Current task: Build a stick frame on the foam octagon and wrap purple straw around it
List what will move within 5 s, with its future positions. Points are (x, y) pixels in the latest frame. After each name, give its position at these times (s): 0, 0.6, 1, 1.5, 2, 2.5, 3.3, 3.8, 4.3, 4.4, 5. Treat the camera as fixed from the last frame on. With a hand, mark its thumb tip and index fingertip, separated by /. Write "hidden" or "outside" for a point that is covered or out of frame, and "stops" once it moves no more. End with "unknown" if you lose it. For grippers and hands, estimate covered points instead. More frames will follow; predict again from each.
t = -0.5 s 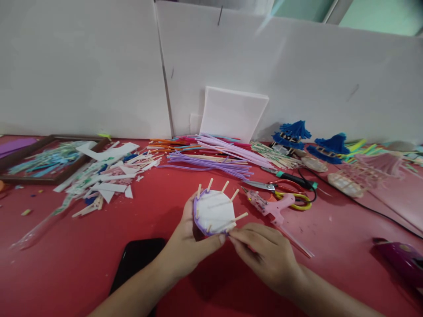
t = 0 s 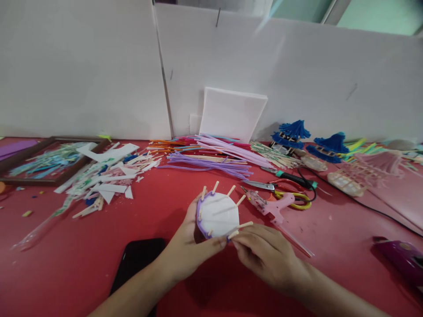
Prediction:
white foam octagon with wooden sticks and purple trim: (218, 216) (216, 214) (217, 213) (217, 212) (219, 210) (218, 208) (217, 210) (218, 212) (220, 207) (219, 206) (217, 209)
left hand: (226, 237)/(205, 189) (224, 233)/(199, 190) (225, 236)/(200, 191) (225, 234)/(199, 189) (226, 233)/(203, 189) (229, 231)/(202, 189) (227, 232)/(201, 187) (222, 240)/(206, 189) (220, 234)/(213, 203) (220, 233)/(214, 206) (218, 232)/(217, 212)
right hand: (240, 242)/(230, 244) (237, 242)/(225, 240) (236, 239)/(227, 236) (237, 237)/(228, 237) (239, 237)/(229, 236) (236, 237)/(231, 236) (237, 224)/(235, 221) (233, 232)/(226, 231) (233, 229)/(230, 225) (232, 228)/(230, 225) (229, 230)/(226, 227)

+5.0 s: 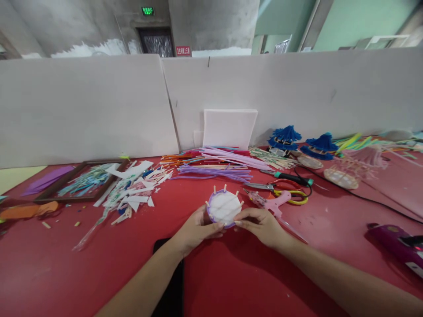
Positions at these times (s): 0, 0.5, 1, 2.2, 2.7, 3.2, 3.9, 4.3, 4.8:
left hand: (226, 224)/(224, 210) (228, 225)/(224, 211) (231, 225)/(225, 215) (234, 228)/(226, 198) (231, 228)/(214, 188) (231, 228)/(220, 191) (231, 235)/(220, 195) (235, 232)/(220, 196) (238, 234)/(215, 201)
right hand: (235, 223)/(233, 222) (237, 223)/(234, 222) (238, 224)/(235, 223) (239, 226)/(231, 224) (240, 227)/(231, 226) (242, 227)/(239, 226) (245, 236)/(225, 224) (234, 237)/(223, 234) (235, 237)/(231, 234)

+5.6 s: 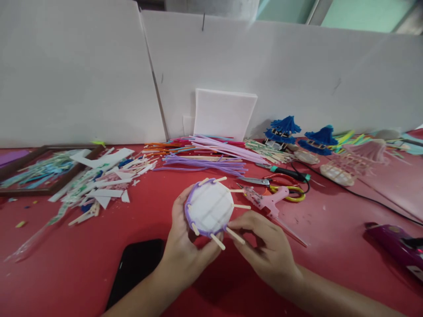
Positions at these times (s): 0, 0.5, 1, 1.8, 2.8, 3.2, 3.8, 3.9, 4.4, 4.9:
white foam octagon with wooden sticks and purple trim: (210, 207) (214, 209) (213, 208) (216, 203) (217, 209) (217, 209) (214, 205) (210, 202) (216, 210) (218, 209)
left hand: (220, 230)/(197, 189) (224, 234)/(205, 191) (225, 230)/(203, 195) (227, 227)/(223, 209) (229, 229)/(221, 214) (229, 229)/(220, 213) (221, 224)/(214, 211) (219, 222)/(212, 211) (225, 231)/(223, 206) (230, 234)/(229, 207)
right hand: (234, 232)/(228, 229) (230, 232)/(223, 231) (230, 229)/(224, 229) (231, 230)/(222, 229) (233, 231)/(223, 235) (237, 231)/(223, 231) (230, 229)/(223, 224) (229, 231)/(220, 222) (229, 233)/(221, 232) (231, 231)/(225, 232)

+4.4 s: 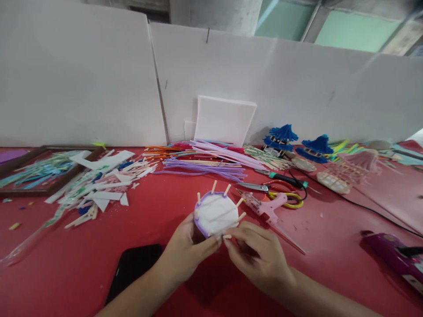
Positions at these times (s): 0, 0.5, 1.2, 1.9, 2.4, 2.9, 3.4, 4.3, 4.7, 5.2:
left hand: (226, 236)/(223, 211) (231, 240)/(230, 212) (230, 236)/(226, 213) (228, 235)/(223, 212) (231, 239)/(222, 204) (228, 237)/(211, 193) (230, 240)/(206, 191) (235, 241)/(212, 188) (235, 240)/(214, 190) (228, 232)/(210, 190)
right hand: (230, 238)/(222, 237) (232, 237)/(226, 237) (230, 236)/(222, 236) (229, 237)/(219, 234) (232, 236)/(223, 233) (233, 237)/(224, 226) (235, 243)/(226, 241) (235, 240)/(228, 232) (235, 242)/(226, 241) (233, 240)/(229, 238)

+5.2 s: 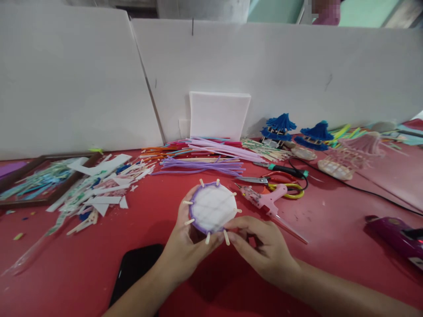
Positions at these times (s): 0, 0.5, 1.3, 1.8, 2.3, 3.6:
white foam octagon with wooden sticks and purple trim: (213, 208) (212, 210) (216, 215) (212, 208) (186, 200) (182, 199)
left hand: (225, 228)/(206, 188) (221, 236)/(196, 190) (228, 242)/(201, 187) (224, 232)/(197, 187) (198, 209)/(184, 198) (195, 206)/(180, 197)
right hand: (231, 235)/(227, 233) (230, 233)/(227, 235) (232, 238)/(237, 252) (229, 230)/(228, 238) (201, 167)/(200, 163) (216, 142)/(210, 143)

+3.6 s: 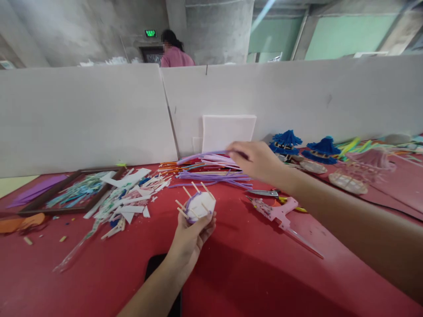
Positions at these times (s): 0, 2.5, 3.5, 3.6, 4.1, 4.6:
white foam octagon with wooden sticks and purple trim: (200, 207) (207, 209) (214, 211) (211, 207) (218, 207) (216, 207)
long purple fuzzy straw: (205, 154) hidden (278, 250) stops
left hand: (212, 214)/(198, 205) (210, 216)/(201, 203) (223, 225)/(206, 198) (219, 221)/(199, 199) stops
right hand: (229, 157)/(224, 158) (221, 238)/(210, 230) (232, 235)/(227, 236) (232, 233)/(225, 234) (229, 233)/(230, 232) (229, 234)/(227, 234)

